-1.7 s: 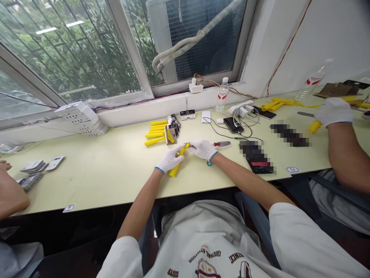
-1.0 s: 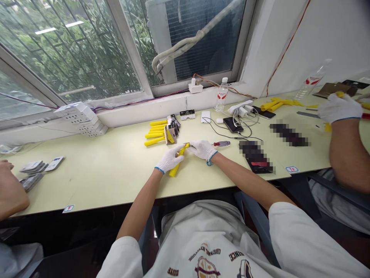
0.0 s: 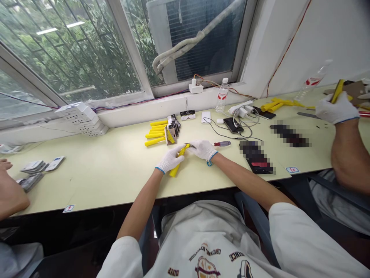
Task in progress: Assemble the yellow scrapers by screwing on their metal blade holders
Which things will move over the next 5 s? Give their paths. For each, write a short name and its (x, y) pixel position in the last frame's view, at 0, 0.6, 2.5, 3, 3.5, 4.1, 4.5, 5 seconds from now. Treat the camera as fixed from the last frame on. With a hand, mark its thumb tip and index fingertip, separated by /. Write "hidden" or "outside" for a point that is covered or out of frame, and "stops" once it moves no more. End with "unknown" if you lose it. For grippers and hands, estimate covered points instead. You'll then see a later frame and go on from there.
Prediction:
yellow scraper: (178, 161) (178, 160) (178, 158) (175, 155) (173, 155) (169, 149) (171, 146) (173, 149)
folded cardboard hang card: (188, 115) (188, 115) (188, 115) (188, 115) (181, 128) (177, 145) (175, 145) (172, 142)
left hand: (182, 158)/(185, 145) (181, 157)/(184, 145) (182, 157)/(184, 145) (177, 154)/(181, 144) (178, 146)/(180, 145) (164, 136)/(167, 140) (166, 137)/(169, 141) (170, 140)/(172, 141)

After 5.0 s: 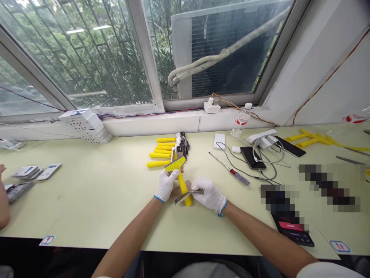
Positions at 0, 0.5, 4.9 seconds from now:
yellow scraper: (182, 180) (196, 203) (155, 175)
folded cardboard hang card: (185, 194) (193, 188) (173, 190)
yellow scraper: (160, 164) (160, 164) (159, 156)
folded cardboard hang card: (178, 160) (178, 160) (163, 156)
left hand: (179, 169)/(181, 168) (188, 177)/(194, 174) (162, 156)/(158, 155)
right hand: (195, 191)/(196, 193) (202, 186)/(202, 190) (198, 164)/(202, 154)

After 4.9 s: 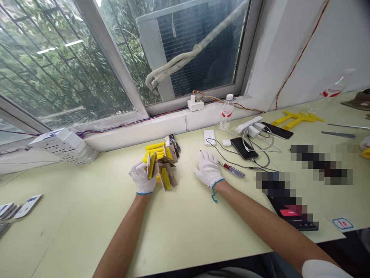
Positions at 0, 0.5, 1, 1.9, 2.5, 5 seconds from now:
yellow scraper: (148, 165) (170, 177) (176, 178) (183, 171) (186, 162) (203, 183)
folded cardboard hang card: (152, 165) (177, 175) (179, 178) (174, 171) (178, 168) (193, 151)
left hand: (152, 165)/(147, 164) (168, 178)/(171, 175) (171, 180)/(178, 172) (175, 177)/(171, 179) (170, 173)/(173, 174) (174, 175)/(177, 169)
right hand: (190, 167)/(192, 155) (188, 175)/(189, 166) (185, 177)/(179, 174) (187, 168)/(187, 167) (197, 155)/(195, 155) (200, 157)/(198, 159)

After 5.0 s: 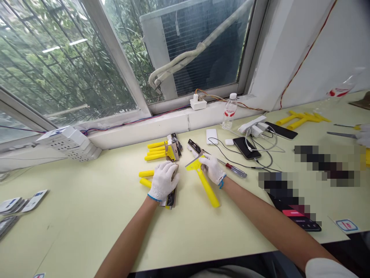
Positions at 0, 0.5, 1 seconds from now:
yellow scraper: (205, 181) (200, 192) (196, 199)
left hand: (176, 173)/(179, 167) (195, 197)/(207, 190) (198, 219)/(202, 213)

